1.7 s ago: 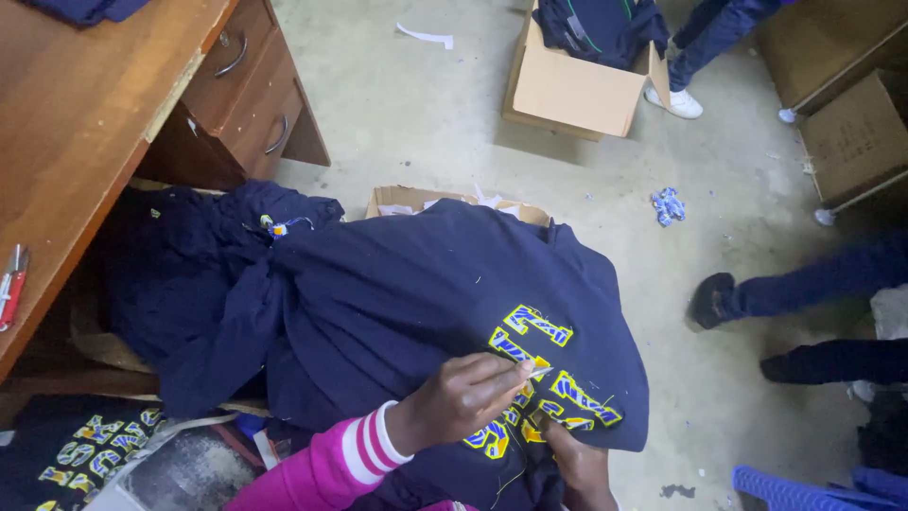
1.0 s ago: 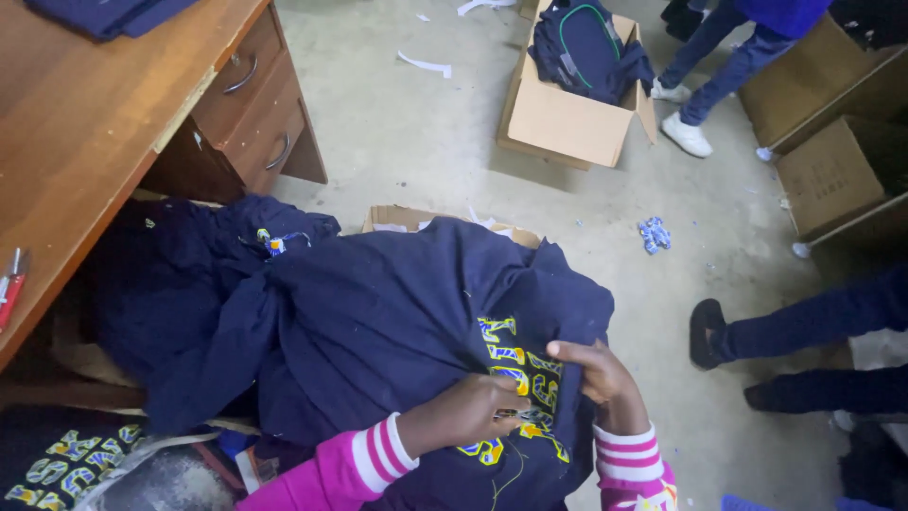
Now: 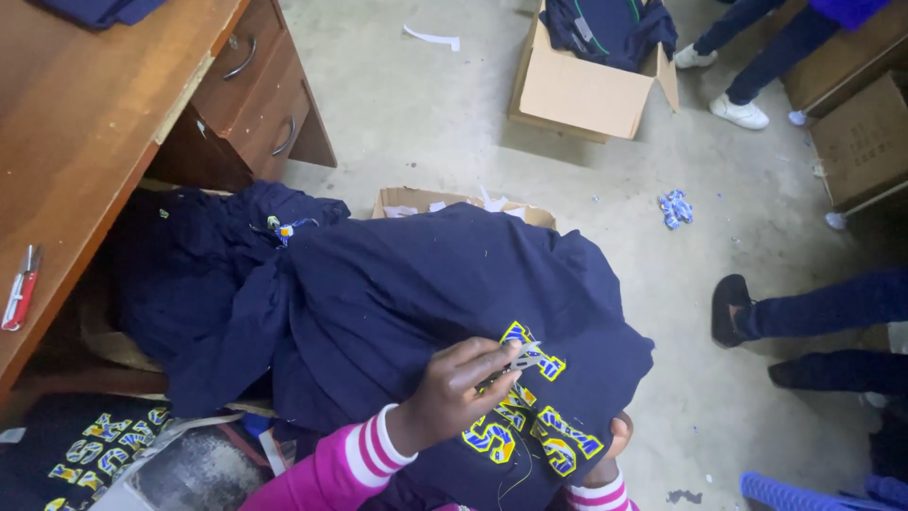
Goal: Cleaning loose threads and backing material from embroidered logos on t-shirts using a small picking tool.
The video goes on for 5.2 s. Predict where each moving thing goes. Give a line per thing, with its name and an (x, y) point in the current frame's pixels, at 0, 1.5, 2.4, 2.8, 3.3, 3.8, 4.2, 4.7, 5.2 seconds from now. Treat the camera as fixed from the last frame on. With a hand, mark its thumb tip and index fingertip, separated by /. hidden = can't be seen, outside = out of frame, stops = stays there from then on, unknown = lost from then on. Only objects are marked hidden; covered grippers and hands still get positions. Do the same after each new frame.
navy ISK LIONS t-shirt: (460, 336) (480, 319) (491, 319) (488, 322) (489, 322) (484, 323) (485, 322) (477, 318) (486, 319)
small metal thread snips: (514, 363) (497, 383) (509, 292) (518, 292) (529, 290) (532, 286) (533, 287) (525, 284) (535, 290)
left hand: (516, 368)/(518, 346) (505, 400)/(517, 377) (518, 308)/(527, 283) (526, 304)/(535, 279) (528, 303)/(534, 283) (527, 288)/(531, 287) (528, 290)/(527, 291) (522, 291)/(527, 278) (526, 302)/(533, 287)
right hand: (616, 416)/(568, 363) (548, 302)/(550, 289) (545, 282)/(546, 281) (545, 285)/(547, 291) (547, 283)/(548, 289) (546, 285)/(548, 290) (547, 284)/(548, 290) (648, 293)/(636, 312) (559, 288)/(554, 285)

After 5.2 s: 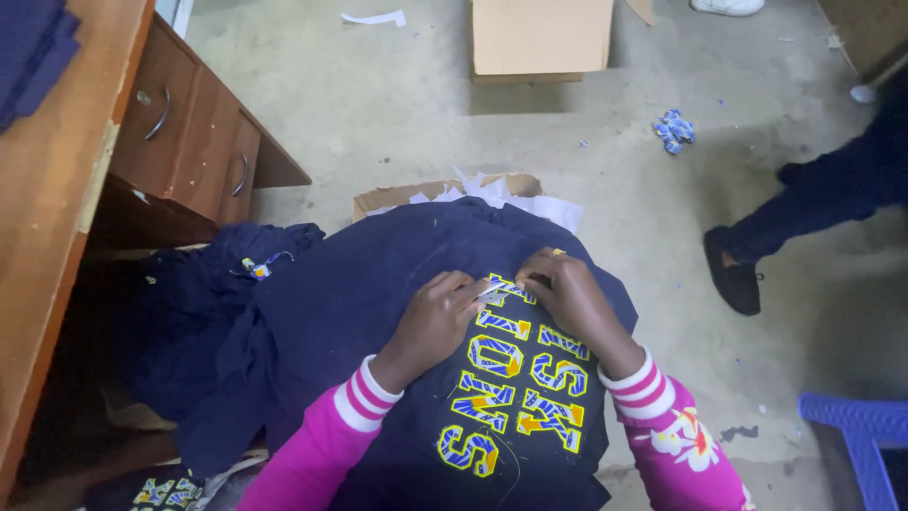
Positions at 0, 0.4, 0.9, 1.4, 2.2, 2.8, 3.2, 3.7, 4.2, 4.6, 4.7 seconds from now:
navy ISK LIONS t-shirt: (445, 334) (444, 334) (442, 332) (441, 335) (429, 355) (425, 374) (434, 366) stops
small metal thread snips: (491, 290) (500, 287) (491, 282) (492, 287) (458, 469) outside (380, 308) (497, 393) (502, 395) (502, 389) (489, 387)
left hand: (483, 306)/(489, 287) (494, 296)/(502, 282) (483, 292)/(483, 286) (489, 295)/(498, 289) (481, 480)/(477, 482) outside (395, 312)/(381, 279) (499, 407)/(499, 367) (495, 403)/(510, 366) (493, 398)/(506, 368) (483, 396)/(494, 368)
right hand: (517, 282)/(511, 279) (522, 279)/(522, 278) (537, 259)/(533, 269) (542, 264)/(539, 261) (606, 364)/(568, 345) (563, 354)/(528, 341) (575, 374)/(537, 367) (600, 407)/(556, 371) (598, 413)/(557, 372) (601, 408)/(559, 376) (606, 404)/(560, 372)

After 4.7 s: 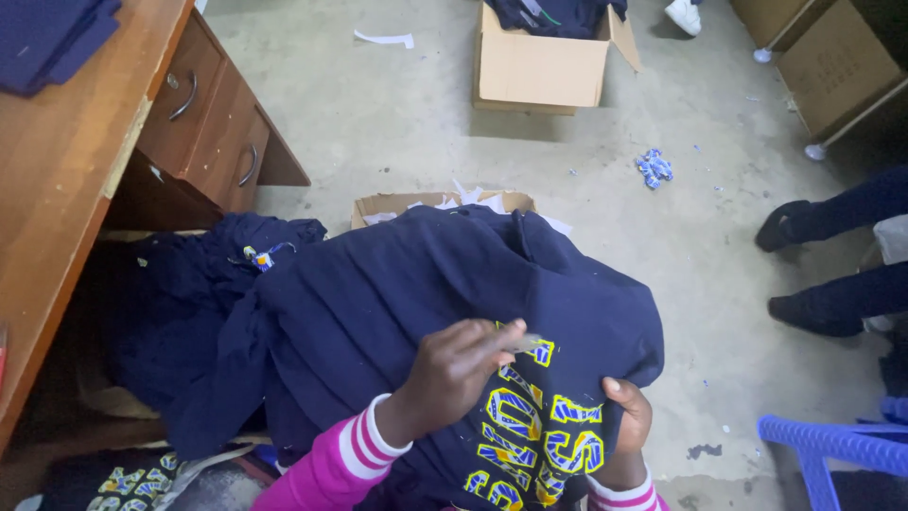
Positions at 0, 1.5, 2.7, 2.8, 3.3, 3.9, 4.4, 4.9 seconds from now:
small metal thread snips: (516, 343) (510, 343) (500, 342) (502, 345) (497, 348) (504, 348) stops
left hand: (509, 353)/(523, 325) (504, 350)/(513, 319) (492, 349)/(499, 328) (494, 352)/(504, 333) (490, 355)/(499, 333) (497, 353)/(507, 334) stops
right hand: (606, 380)/(564, 354) (605, 370)/(562, 346) (566, 346)/(532, 349) (567, 347)/(530, 351) (568, 352)/(532, 354) (567, 359)/(531, 357) stops

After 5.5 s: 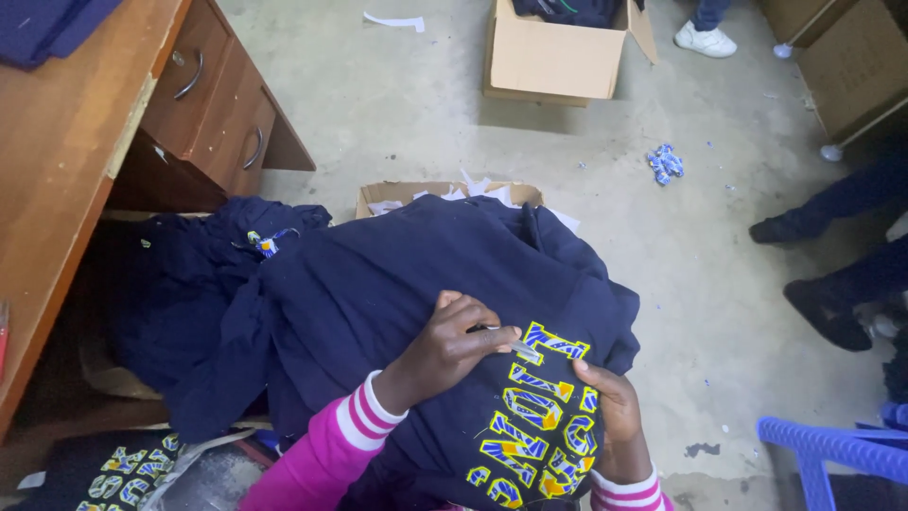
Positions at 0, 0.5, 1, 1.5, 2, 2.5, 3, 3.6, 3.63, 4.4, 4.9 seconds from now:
small metal thread snips: (511, 342) (511, 366) (523, 372) (511, 362) (494, 369) (491, 368) (490, 365) (500, 361) (500, 360) (486, 361) (489, 361)
left hand: (508, 343)/(520, 335) (505, 383)/(504, 351) (524, 393)/(518, 361) (508, 381)/(505, 351) (491, 381)/(494, 357) (487, 381)/(492, 355) (484, 371)/(490, 352) (490, 369)/(495, 355) (488, 369)/(495, 354) (482, 365)/(491, 351) (478, 361)/(489, 349)

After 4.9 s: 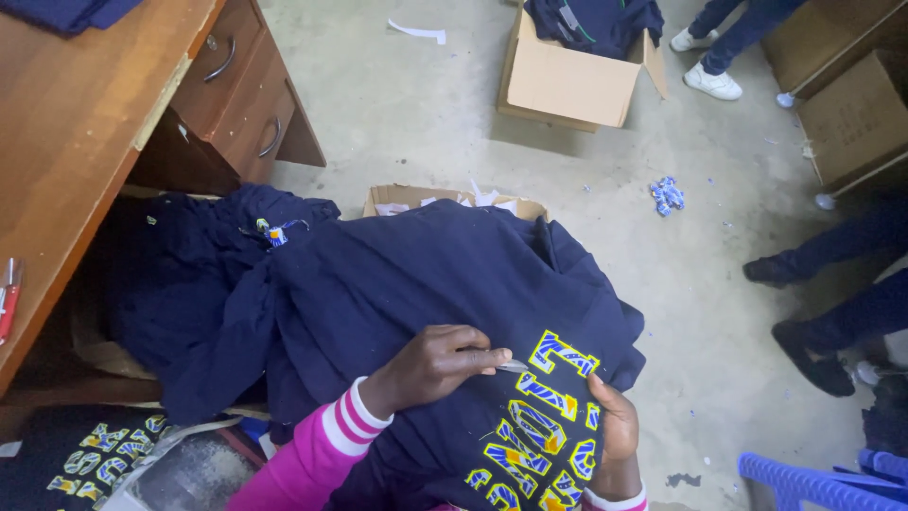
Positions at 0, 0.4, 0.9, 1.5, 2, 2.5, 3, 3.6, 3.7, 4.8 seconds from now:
navy ISK LIONS t-shirt: (455, 343) (459, 343) (463, 341) (465, 340) (473, 342) (461, 335) (470, 329) (468, 338) (461, 339) (461, 317)
small metal thread snips: (505, 365) (511, 366) (538, 387) (544, 383) (535, 374) (475, 214) hidden hidden hidden (419, 374)
left hand: (494, 364)/(507, 352) (500, 367)/(515, 355) (528, 396)/(546, 370) (536, 387)/(548, 371) (541, 389)/(552, 358) (477, 225)/(481, 186) (560, 396)/(592, 372) (448, 328)/(455, 325) (400, 300)/(409, 307) (426, 362)/(444, 357)
right hand: (590, 373)/(544, 369) (594, 374)/(548, 368) (583, 403)/(570, 361) (601, 378)/(571, 345) (601, 377)/(593, 342) (630, 345)/(577, 354) (635, 324)/(594, 313) (646, 321)/(628, 346) (635, 312)/(642, 347) (518, 323)/(500, 289)

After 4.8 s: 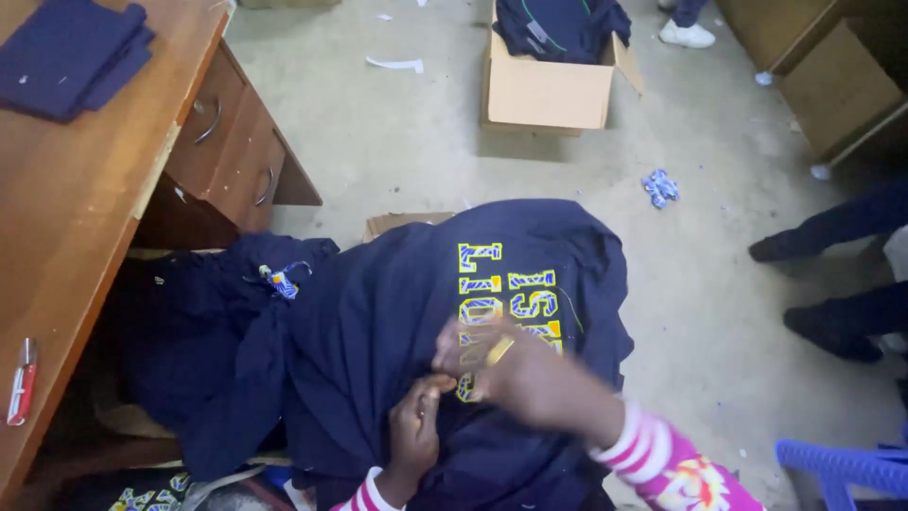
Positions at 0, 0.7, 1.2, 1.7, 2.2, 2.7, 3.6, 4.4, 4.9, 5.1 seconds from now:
navy ISK LIONS t-shirt: (461, 341) (456, 350) (458, 349) (459, 365) (466, 367) stops
small metal thread snips: (426, 402) (430, 448) (479, 483) (487, 463) (497, 441) (495, 328) (514, 349) (519, 349) (478, 338) (482, 337)
left hand: (431, 390)/(449, 383) (440, 432)/(454, 412) (497, 472)/(514, 466) (472, 506)/outside (496, 444)/(504, 446) (493, 346)/(489, 310) (506, 357)/(513, 344) (508, 354)/(518, 347) (479, 344)/(485, 324) (483, 344)/(487, 323)
right hand: (518, 341)/(496, 309) (587, 286)/(587, 267) (538, 305)/(540, 277) (574, 319)/(598, 287) (516, 434)/(503, 389) (539, 349)/(540, 326) (536, 345)/(536, 344) (546, 334)/(545, 336) (679, 343)/(664, 298) (538, 336)/(534, 331)

